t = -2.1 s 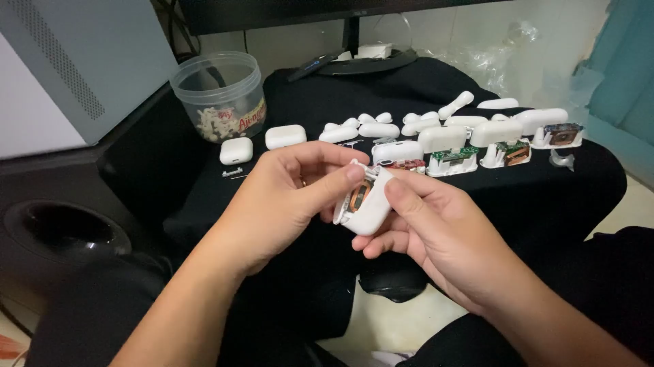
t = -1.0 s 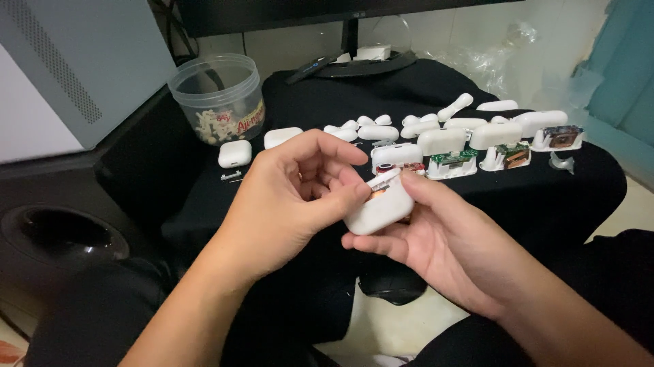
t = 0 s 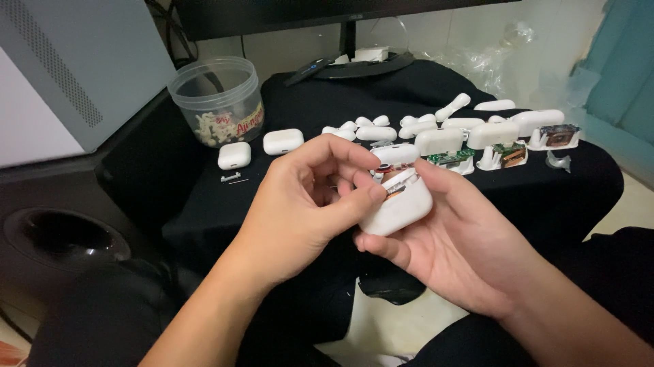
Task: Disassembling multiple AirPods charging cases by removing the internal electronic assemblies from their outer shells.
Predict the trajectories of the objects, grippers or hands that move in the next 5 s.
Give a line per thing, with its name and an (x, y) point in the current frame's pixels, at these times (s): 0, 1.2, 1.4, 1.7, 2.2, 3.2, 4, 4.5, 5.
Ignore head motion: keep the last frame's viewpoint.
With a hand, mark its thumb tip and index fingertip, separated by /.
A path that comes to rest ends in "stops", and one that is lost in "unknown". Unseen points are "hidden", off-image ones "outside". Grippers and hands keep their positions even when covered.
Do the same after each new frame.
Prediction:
white AirPods charging case body: (398, 205) (412, 188) (414, 188) (418, 185) (419, 179) (410, 189) (404, 198) (403, 192) (396, 203)
small silver hinge plate: hidden hidden hidden hidden hidden (409, 170) (399, 180) (397, 176) (396, 181)
left hand: (380, 191)/(378, 171) (345, 146)/(351, 152) (351, 141)/(351, 145) (348, 139)/(344, 147) (311, 110)/(315, 101) (399, 173)/(394, 173) (393, 185)/(393, 179) (389, 166)/(395, 171) (387, 178)/(384, 185)
right hand: (414, 160)/(351, 174) (436, 146)/(377, 165) (438, 147)/(383, 163) (447, 144)/(394, 161) (447, 142)/(400, 154) (425, 152)/(365, 160) (416, 156)/(367, 175) (425, 144)/(361, 163) (422, 151)/(366, 189)

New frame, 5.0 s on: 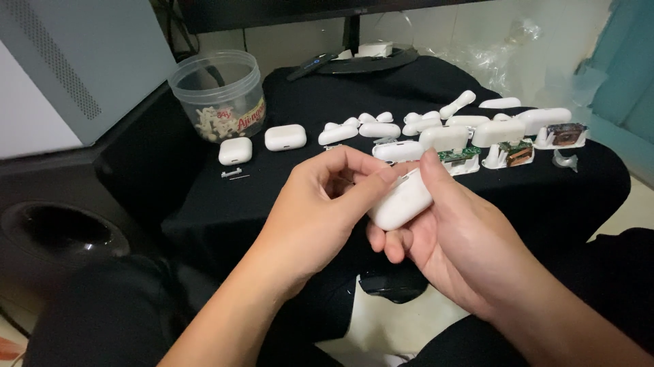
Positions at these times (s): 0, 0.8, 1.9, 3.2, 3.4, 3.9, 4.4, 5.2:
white AirPods charging case body: (402, 201) (417, 190) (393, 178) (401, 189) (403, 186) (399, 182) (403, 180) (401, 197)
small silver hinge plate: (403, 178) (417, 171) hidden (409, 168) (410, 165) (403, 162) (410, 158) hidden
left hand: (393, 175)/(390, 182) (431, 231)/(398, 191) (373, 170)/(381, 175) (419, 218)/(397, 180) (423, 208)/(399, 184) (405, 207)/(391, 174) (402, 209)/(384, 170) (383, 175)/(393, 179)
right hand: (429, 148)/(371, 186) (456, 145)/(411, 157) (412, 172)/(379, 172) (427, 149)/(397, 220) (427, 147)/(396, 211) (407, 193)/(390, 161) (418, 191)/(391, 155) (396, 181)/(388, 202)

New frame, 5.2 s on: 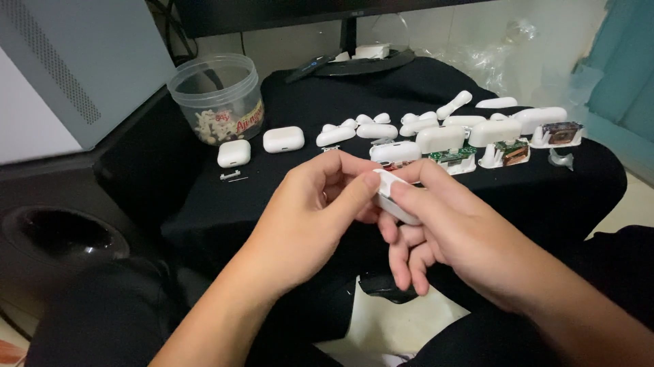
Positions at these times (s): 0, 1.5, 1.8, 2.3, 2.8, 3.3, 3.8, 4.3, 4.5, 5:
white AirPods charging case body: (395, 198) (381, 188) (390, 182) (396, 171) (396, 173) (400, 183) (407, 190) stops
silver metal hinge bracket: (331, 149) (331, 149) (331, 149) (331, 149) (331, 149) (331, 149) (331, 149) (333, 143) (334, 141) (355, 141)
left hand: (377, 177)/(388, 180) (363, 167)/(363, 168) (379, 164)/(375, 157) (382, 175)/(388, 174) (371, 164)/(369, 174) (360, 160)/(364, 175) (336, 154)/(337, 150) (327, 149)/(330, 148) (335, 152)/(339, 136) (356, 149)/(367, 140)
right hand: (391, 182)/(384, 203) (396, 191)/(358, 178) (399, 174)/(368, 163) (402, 177)/(376, 165) (412, 173)/(380, 166) (409, 178)/(378, 169) (405, 179)/(387, 168) (404, 185)/(381, 175) (403, 182)/(389, 170) (400, 182)/(388, 167)

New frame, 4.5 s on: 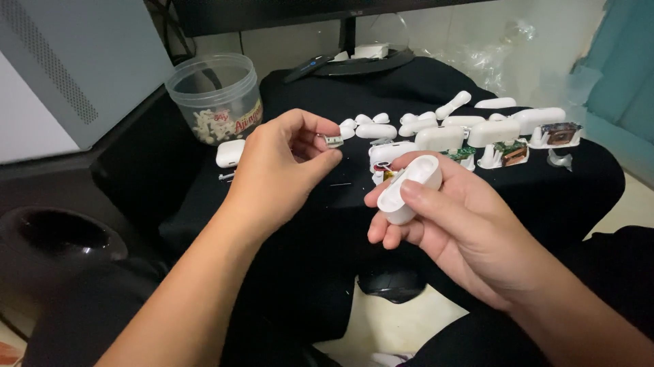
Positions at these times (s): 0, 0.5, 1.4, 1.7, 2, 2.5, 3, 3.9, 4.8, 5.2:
white AirPods charging case body: (410, 189) (407, 189) (411, 184) (411, 184) (410, 184) (411, 185) (412, 184) (409, 186) (422, 179) (427, 176)
silver metal hinge bracket: (333, 142) (355, 142) (363, 146) (368, 149) (379, 152) (390, 156) (389, 155) (389, 163) (399, 163) (405, 161)
left hand: (334, 153)/(337, 137) (356, 151)/(366, 141) (358, 151)/(367, 133) (361, 151)/(361, 146) (369, 155)/(370, 152) (380, 160)/(385, 163) (379, 161)/(382, 160) (383, 170)/(375, 168) (382, 184)/(382, 195) (394, 179)/(393, 193)
right hand: (403, 184)/(388, 172) (399, 184)/(388, 168) (404, 178)/(395, 159) (405, 178)/(396, 159) (407, 179)/(399, 157) (409, 180)/(401, 159) (409, 180)/(403, 159) (404, 179)/(399, 165) (404, 179)/(413, 159) (418, 171)/(419, 152)

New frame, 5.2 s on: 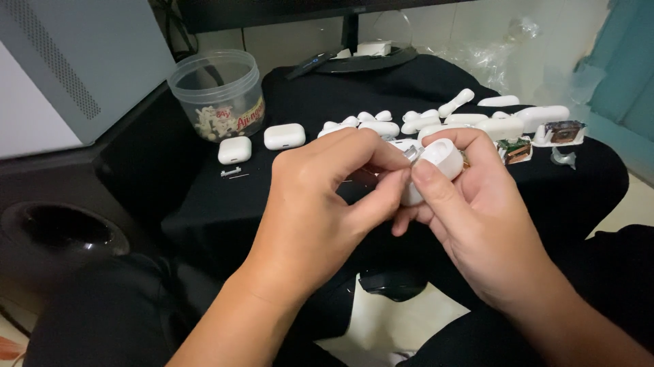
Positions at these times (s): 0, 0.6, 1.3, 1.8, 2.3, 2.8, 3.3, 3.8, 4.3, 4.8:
white AirPods charging case body: (431, 171) (427, 175) (433, 176) (448, 169) (465, 160) (475, 155) (463, 162) (441, 179) (429, 188) (429, 188)
silver metal hinge bracket: (411, 155) (405, 175) (415, 170) (454, 147) (478, 140) (488, 137) (474, 143) (450, 158) (422, 172) (424, 172)
thin metal hinge pin: hidden hidden hidden (343, 181) (349, 184) (358, 198) (374, 190) (395, 180) hidden hidden
left hand: (399, 173)/(399, 188) (401, 184)/(404, 152) (403, 176)/(380, 130) (319, 176)/(326, 174) (360, 202)/(332, 195) (350, 209)/(349, 203) (366, 166)/(375, 160) (381, 174)/(395, 172) (395, 183)/(378, 159) (395, 181)/(380, 158)
right hand: (422, 167)/(424, 148) (417, 167)/(416, 171) (427, 163)/(417, 167) (465, 134)/(440, 155) (487, 124)/(472, 140) (499, 119)/(470, 142) (484, 122)/(464, 153) (458, 142)/(440, 164) (428, 158)/(408, 169) (430, 154)/(408, 172)

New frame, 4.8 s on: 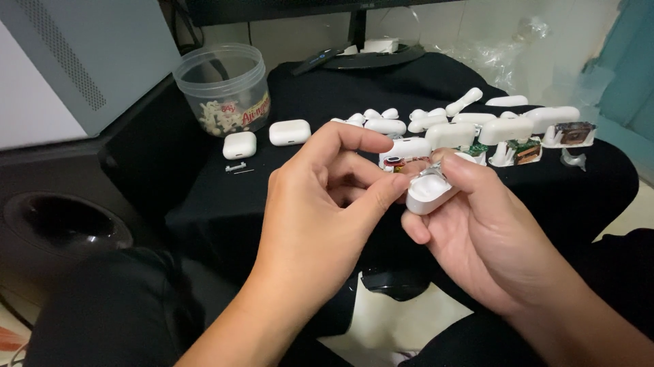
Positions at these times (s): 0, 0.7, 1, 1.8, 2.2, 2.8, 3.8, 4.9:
white AirPods charging case body: (437, 187) (438, 185) (434, 189) (434, 196) (434, 198) (432, 206) (423, 211) (412, 199)
silver metal hinge bracket: (432, 170) (427, 176) (422, 180) (430, 180) (434, 177) (425, 186) (417, 189) (398, 174)
left hand: (404, 179)/(389, 155) (406, 187)/(397, 179) (412, 201)/(401, 181) (418, 200)/(401, 210) (411, 202)/(408, 206) (409, 202)/(413, 215) (407, 201)/(402, 219) (387, 181)/(393, 177)
right hand: (440, 152)/(416, 169) (435, 167)/(436, 174) (431, 167)/(418, 176) (432, 171)/(424, 205) (439, 163)/(430, 196) (427, 174)/(416, 212) (415, 175)/(400, 204) (422, 166)/(399, 185)

